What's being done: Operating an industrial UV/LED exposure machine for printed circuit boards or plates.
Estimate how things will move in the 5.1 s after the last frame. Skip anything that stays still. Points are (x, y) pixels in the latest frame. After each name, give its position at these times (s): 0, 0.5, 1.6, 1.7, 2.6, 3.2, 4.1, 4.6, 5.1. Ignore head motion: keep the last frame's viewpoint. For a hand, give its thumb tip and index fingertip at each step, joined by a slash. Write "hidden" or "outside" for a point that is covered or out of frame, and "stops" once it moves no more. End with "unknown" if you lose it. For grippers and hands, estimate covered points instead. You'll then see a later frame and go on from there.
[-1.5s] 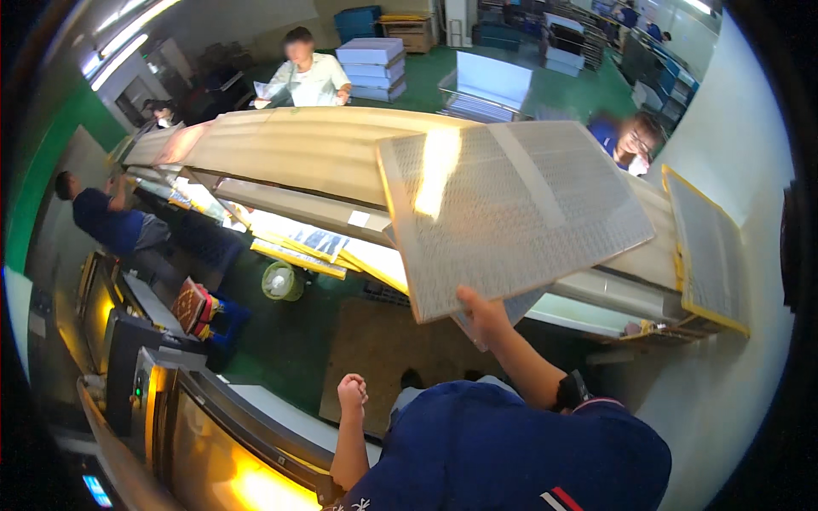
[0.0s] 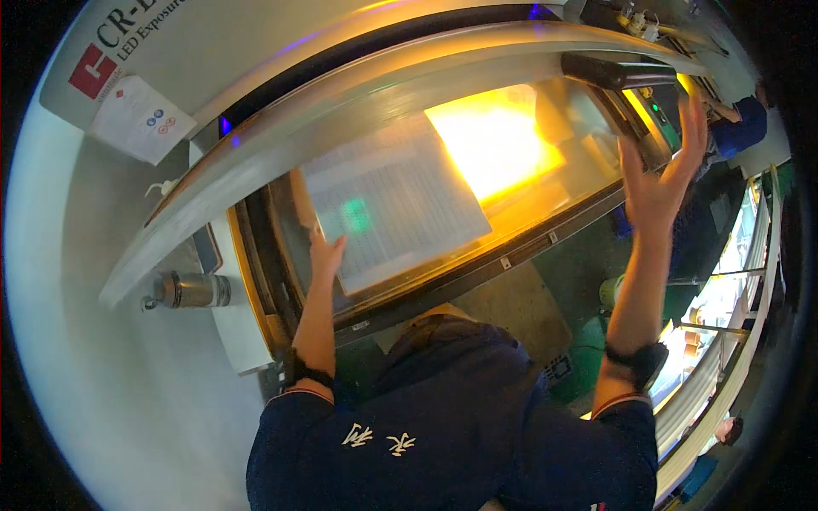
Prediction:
grey patterned plate: (390, 204) (403, 211) (387, 159) stops
yellow squeegee with blue edge: hidden hidden hidden hidden hidden (640, 300) (374, 180) (343, 99) (430, 268)
framed translucent machine lid with black handle: (377, 96) (417, 138) (448, 167) stops
left hand: (341, 234)/(319, 222) (398, 253)/(388, 229) (462, 262)/(425, 221) (471, 256)/(425, 219) (463, 265)/(415, 224) (475, 250)/(426, 214) (328, 208)/(338, 187) (306, 122)/(314, 108) (377, 294)/(388, 261)
right hand: (631, 130)/(682, 96) (594, 173)/(598, 156) (523, 315)/(521, 305) (532, 318)/(529, 303) (557, 244)/(555, 234) (634, 351)/(634, 348) (419, 160)/(403, 152) (388, 89)/(368, 82) (485, 250)/(461, 233)

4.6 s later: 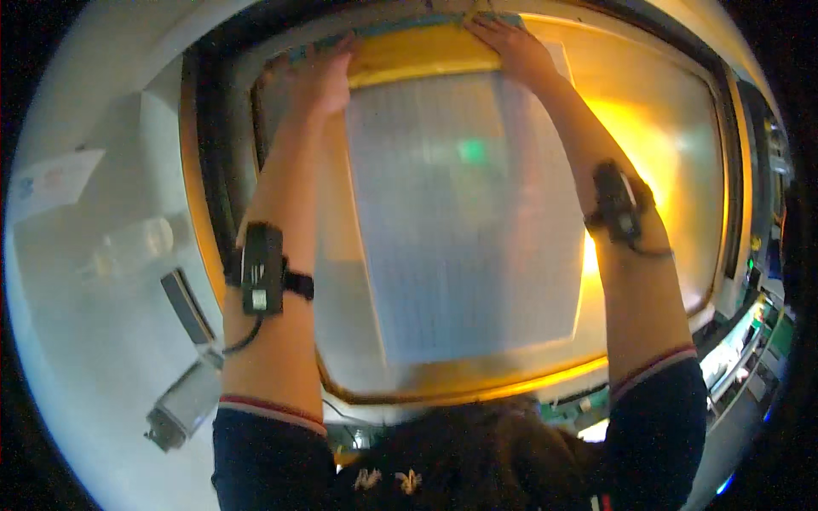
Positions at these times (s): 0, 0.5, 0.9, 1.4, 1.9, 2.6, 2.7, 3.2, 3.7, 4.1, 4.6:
yellow squeegee with blue edge: (415, 54) (471, 361) (497, 367) (507, 99) (509, 148) (545, 319) (562, 311) (571, 328) (439, 215) (530, 77) (538, 331)
left hand: (337, 82)/(355, 56) (411, 388)/(432, 353) (445, 398)/(467, 370) (435, 119)/(458, 82) (439, 168)/(456, 127) (517, 393)/(533, 357) (535, 375)/(554, 339) (527, 385)/(546, 350) (384, 275)/(379, 230) (482, 127)/(470, 83) (480, 357)/(499, 329)
right hand: (498, 61)/(468, 34) (539, 362)/(525, 338) (560, 377)/(554, 362) (583, 113)/(560, 82) (578, 148)/(559, 123) (715, 245)/(727, 241) (725, 266)/(741, 265) (721, 260)/(733, 251) (589, 400)/(610, 386) (593, 397)/(616, 381) (596, 346)/(598, 322)

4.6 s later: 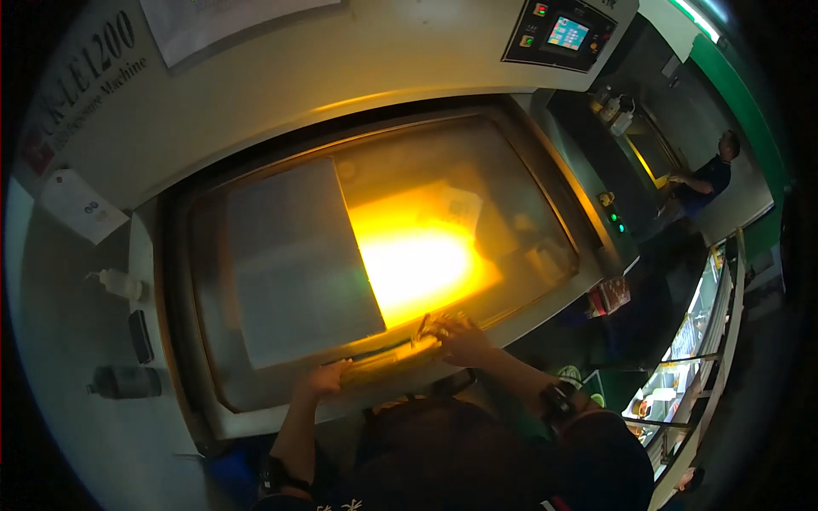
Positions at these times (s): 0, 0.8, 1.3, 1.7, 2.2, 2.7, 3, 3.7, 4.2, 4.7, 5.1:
dark rectangular plate: hidden hidden (269, 202) (269, 202) (269, 202) (269, 202) (312, 304) (293, 277) (321, 327) (479, 463) outside
yellow squeegee with blue edge: (390, 360) (447, 334) (444, 328) stops
framed translucent machine lid with black handle: hidden (376, 208) (376, 208) (318, 282) (312, 315) (286, 284) (280, 265) (339, 174) (312, 117) stops
left hand: (342, 385)/(353, 361) (426, 453)/(427, 448) (409, 456)/(413, 454) (364, 484)/(367, 482) (321, 491)/(324, 490) (294, 386)/(278, 373) (304, 324)/(260, 324) (264, 340)/(255, 339) (265, 392)/(267, 373) (315, 396)/(325, 400) (344, 411)/(350, 412)
right hand: (442, 354)/(426, 330) (498, 319)/(487, 313) (427, 315)/(417, 294) (418, 342)/(427, 326) (476, 383)/(496, 371) (522, 348)/(523, 345) (542, 342)/(558, 337) (526, 245)/(554, 259) (404, 396)/(405, 379) (463, 496)/(457, 487) outside

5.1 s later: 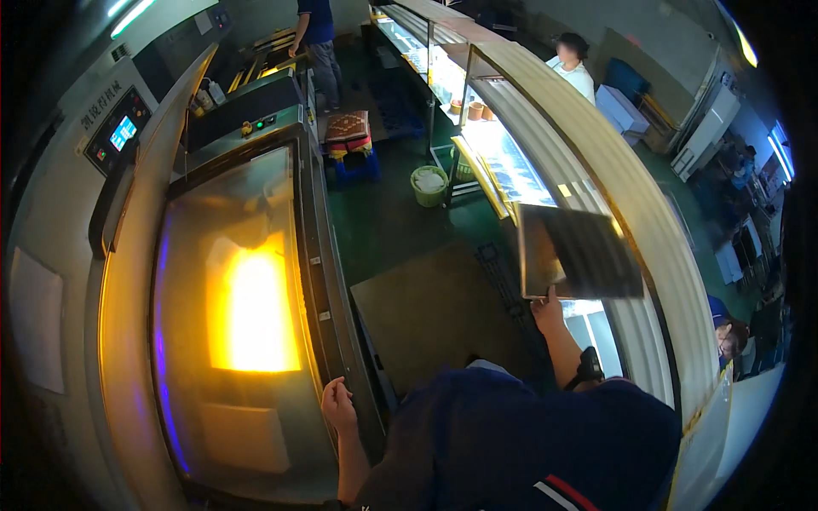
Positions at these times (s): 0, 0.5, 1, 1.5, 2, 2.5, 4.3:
dark rectangular plate: (578, 253) (606, 256) stops
left hand: (336, 384)/(341, 380) (440, 381)/(438, 377) (415, 418)/(419, 415) (441, 392)/(442, 393) (379, 417)/(379, 421) (357, 418)/(361, 419) (385, 418)/(391, 420)
right hand: (553, 285)/(543, 286) (519, 312)/(514, 314) (481, 347)/(479, 354) (477, 365)/(474, 363) (484, 369)/(485, 366) (462, 392)/(462, 390) (516, 327)/(516, 338)

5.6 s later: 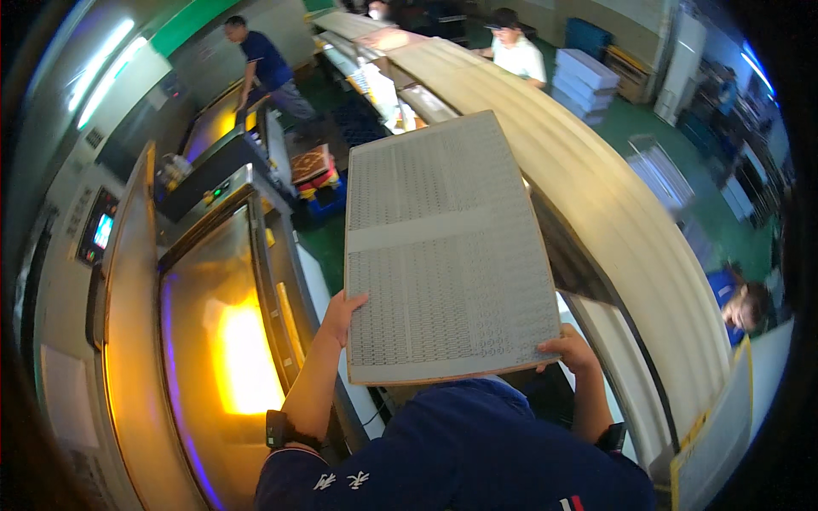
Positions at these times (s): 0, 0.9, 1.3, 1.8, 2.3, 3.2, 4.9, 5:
grey patterned plate: (447, 253) (247, 445) (239, 444) (284, 444) (236, 438) stops
yellow squeegee with blue edge: (289, 319) hidden hidden hidden hidden hidden (280, 418) (280, 420)
framed translucent machine lid with black handle: (132, 326) (132, 326) (132, 326) (209, 400) (238, 388) (254, 392) stops
left hand: (360, 295)/(367, 292) (278, 482)/(279, 485) (296, 443)/(278, 452) (289, 427)/(283, 441) (264, 365)/(260, 368) (272, 406)/(261, 418) (332, 457)/(311, 452) (335, 462)/(312, 456)
right hand: (541, 347)/(532, 332) (330, 347)/(329, 348) (132, 313)/(109, 287) (189, 314)/(180, 309) (328, 333)/(322, 322) (336, 305)/(327, 310) (288, 369)/(278, 387) (292, 374)/(282, 392)

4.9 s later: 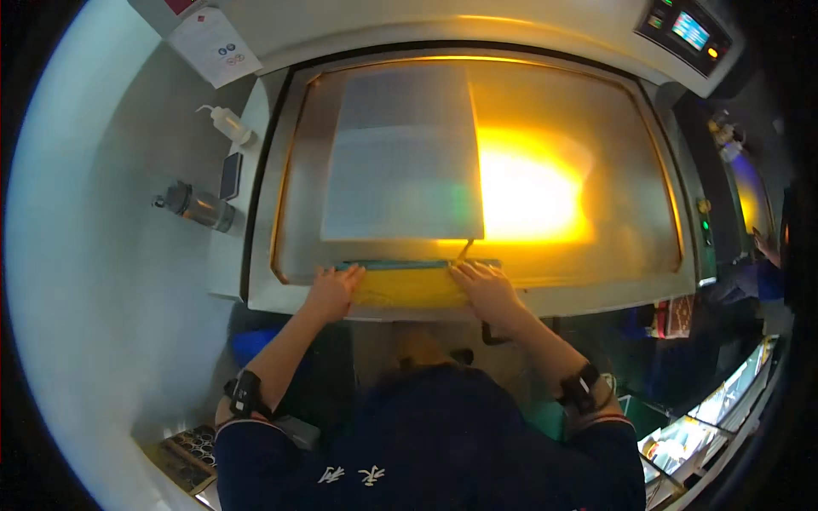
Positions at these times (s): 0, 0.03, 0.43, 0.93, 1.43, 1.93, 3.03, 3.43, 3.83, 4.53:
yellow squeegee with blue edge: (409, 284) (408, 282) (386, 114) (382, 99) (408, 284) (446, 227) (448, 132) (485, 271) (501, 269) (448, 288)
left hand: (351, 299)/(364, 269) (344, 298)/(359, 269) (332, 129)/(347, 111) (330, 111)/(347, 92) (338, 292)/(364, 268) (385, 239)/(399, 210) (392, 139)/(405, 120) (410, 300)/(430, 265) (441, 303)/(459, 267) (370, 299)/(391, 267)
right hand: (476, 291)/(457, 269) (468, 290)/(450, 267) (435, 118)/(416, 99) (432, 103)/(411, 84) (471, 299)/(456, 275) (506, 235)/(486, 215) (495, 138)/(478, 120) (531, 284)/(517, 263) (682, 243)/(702, 235) (588, 324)/(602, 300)

